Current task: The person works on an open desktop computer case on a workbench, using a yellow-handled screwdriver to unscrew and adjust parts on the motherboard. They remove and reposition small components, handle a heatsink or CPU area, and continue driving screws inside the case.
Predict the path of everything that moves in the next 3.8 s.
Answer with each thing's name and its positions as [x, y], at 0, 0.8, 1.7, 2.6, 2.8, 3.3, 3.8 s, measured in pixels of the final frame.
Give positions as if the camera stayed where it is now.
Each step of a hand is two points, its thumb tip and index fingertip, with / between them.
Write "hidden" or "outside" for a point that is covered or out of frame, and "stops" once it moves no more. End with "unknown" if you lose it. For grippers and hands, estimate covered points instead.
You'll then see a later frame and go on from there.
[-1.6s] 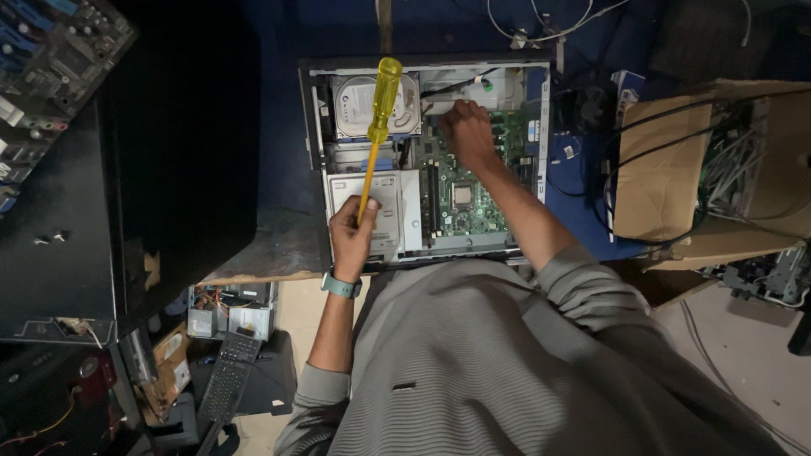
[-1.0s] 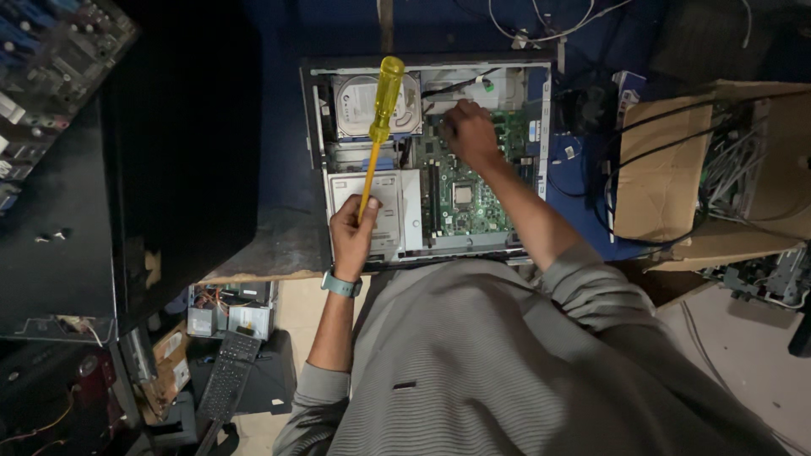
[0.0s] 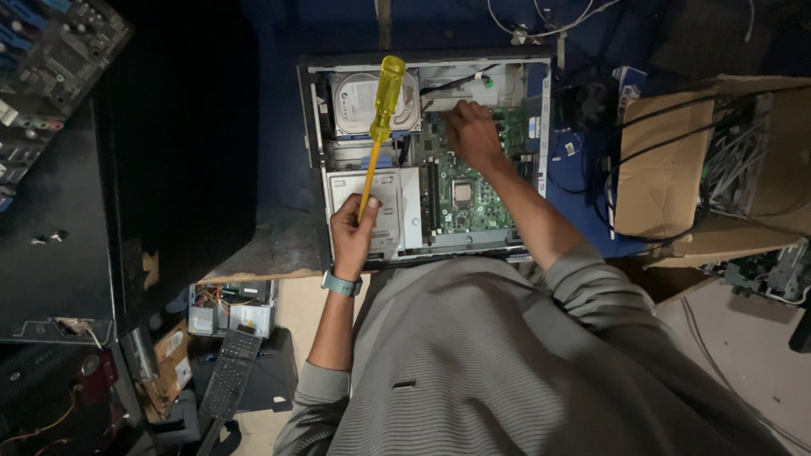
yellow-handled screwdriver: [378, 142] [383, 143] [551, 106] [506, 98] stops
left hand: [374, 200]/[379, 210] [378, 199]/[381, 209] [364, 159]/[335, 126] [348, 189]/[314, 167] stops
right hand: [446, 122]/[438, 111] [437, 119]/[440, 113] [575, 89]/[591, 82] [519, 81]/[530, 70] [521, 80]/[530, 71] [516, 80]/[525, 71] [512, 85]/[522, 75]

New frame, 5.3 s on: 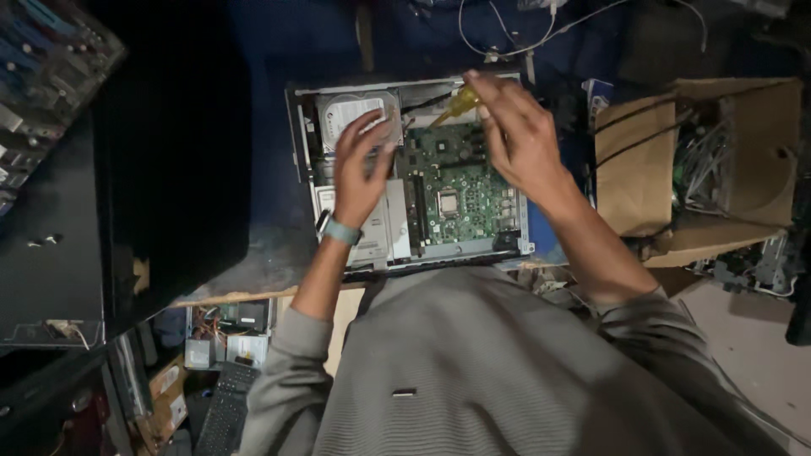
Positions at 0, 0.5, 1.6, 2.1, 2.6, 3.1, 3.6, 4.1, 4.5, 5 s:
yellow-handled screwdriver: [455, 108] [469, 100] [459, 87] [460, 93] [453, 100] [455, 98] [463, 101] [446, 92] stops
left hand: [391, 146]/[389, 123] [475, 112]/[469, 94] [459, 102]/[443, 68] [459, 100]/[447, 77] [461, 103]/[445, 85] [460, 107]/[449, 87] [468, 112]/[457, 97] [457, 103]/[454, 89] [456, 106]/[457, 89] [450, 112]/[452, 96]
right hand: [485, 105]/[474, 75] [472, 102]/[502, 76] [455, 95]/[467, 67] [471, 106]/[466, 73] [460, 105]/[458, 76] [466, 113]/[460, 83] [473, 110]/[468, 79] [460, 96]/[465, 71] [451, 100]/[471, 73] [446, 104]/[468, 83]

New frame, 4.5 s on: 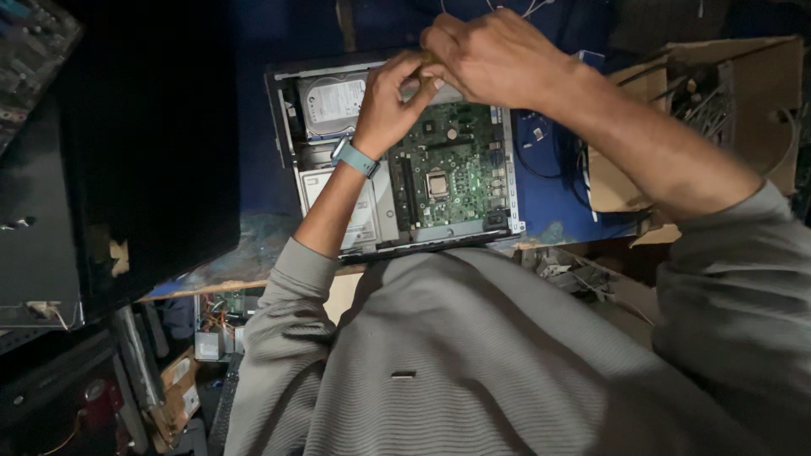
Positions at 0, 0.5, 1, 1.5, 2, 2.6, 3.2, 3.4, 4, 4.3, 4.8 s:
yellow-handled screwdriver: [427, 67] [428, 70] [427, 59] [427, 72] [450, 59] [468, 234] [472, 220] [468, 224] [469, 228] [480, 228] [518, 228]
left hand: [438, 82]/[437, 64] [433, 89]/[434, 72] [418, 93]/[399, 53] [320, 99]/[335, 98] [359, 175]/[376, 179] [443, 203]/[463, 191] [440, 185]/[450, 174] [435, 189]/[444, 179] [437, 194]/[448, 182] [433, 190]/[447, 183] [440, 196]/[455, 196]
right hand: [428, 74]/[448, 45] [424, 79]/[445, 56] [388, 42]/[427, 63] [395, 33]/[416, 73] outside/[505, 21] [483, 281]/[495, 291] [490, 276]/[507, 278] [482, 278]/[503, 279] [478, 288]/[502, 288] [503, 282]/[515, 286] [599, 259]/[589, 272]

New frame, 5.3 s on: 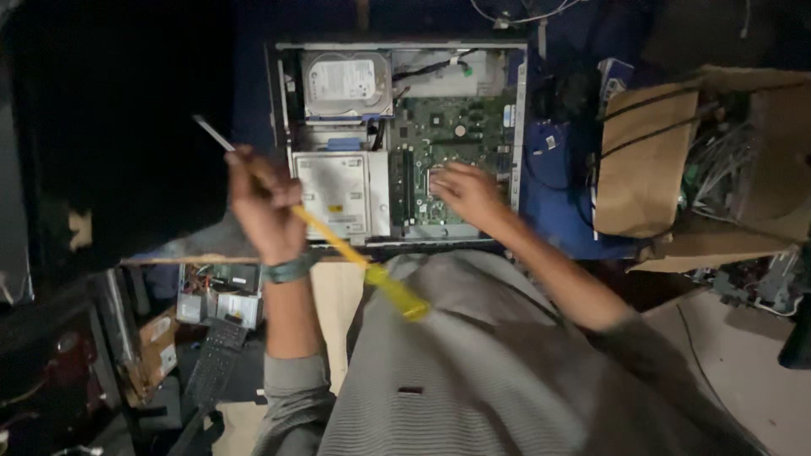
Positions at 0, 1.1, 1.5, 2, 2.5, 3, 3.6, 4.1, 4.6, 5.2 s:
yellow-handled screwdriver: [322, 229] [329, 287] [336, 271] [381, 255] [385, 271] [387, 280] [396, 229] [396, 228] [470, 133] [533, 194]
small metal screw: hidden hidden hidden [480, 158] [481, 182] [476, 177] [446, 100] [453, 95] outside [432, 139]
left hand: [230, 159]/[249, 156] [269, 207]/[283, 192] [288, 192]/[308, 177] [422, 205]/[445, 203] [434, 233]/[456, 231] [427, 228]/[452, 230] [420, 161]/[444, 154] [421, 155]/[447, 151] [443, 48]/[467, 27] [475, 167]/[488, 166]
right hand: [436, 190]/[436, 181] [402, 177]/[403, 175] [396, 177]/[399, 172] [487, 163]/[489, 159] [490, 185]/[484, 174] [481, 183]/[474, 174] [458, 106]/[443, 101] [466, 112]/[442, 110] [480, 196]/[479, 166] [545, 210]/[544, 193]

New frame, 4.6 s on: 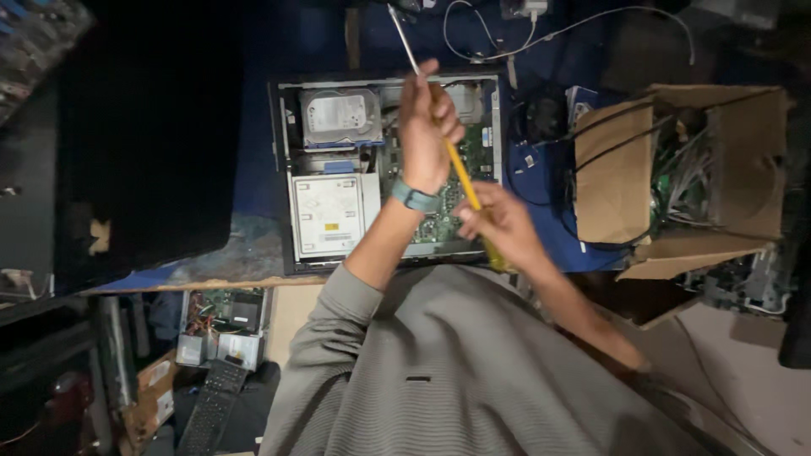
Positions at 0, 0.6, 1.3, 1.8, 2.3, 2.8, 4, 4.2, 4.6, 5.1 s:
yellow-handled screwdriver: [452, 155] [519, 212] [511, 203] [514, 187] [512, 183] [504, 179] [429, 153] [419, 149] [443, 139] [432, 140]
small metal screw: [390, 6] [422, 167] hidden hidden hidden hidden hidden hidden hidden hidden
left hand: [422, 82]/[441, 64] [463, 191]/[476, 190] [451, 178]/[460, 174] [449, 172]/[459, 169] [446, 171]/[457, 168] [443, 168]/[454, 164] [367, 165]/[368, 157] [394, 132]/[390, 102] [464, 144]/[462, 115] [442, 142]/[452, 119]
right hand: [467, 212]/[464, 186] [530, 225]/[528, 209] [504, 205]/[502, 196] [509, 195]/[503, 186] [508, 194]/[508, 189] [503, 191]/[504, 185] [428, 179]/[437, 172] [410, 171]/[399, 156] [418, 166]/[399, 154] [411, 171]/[400, 162]

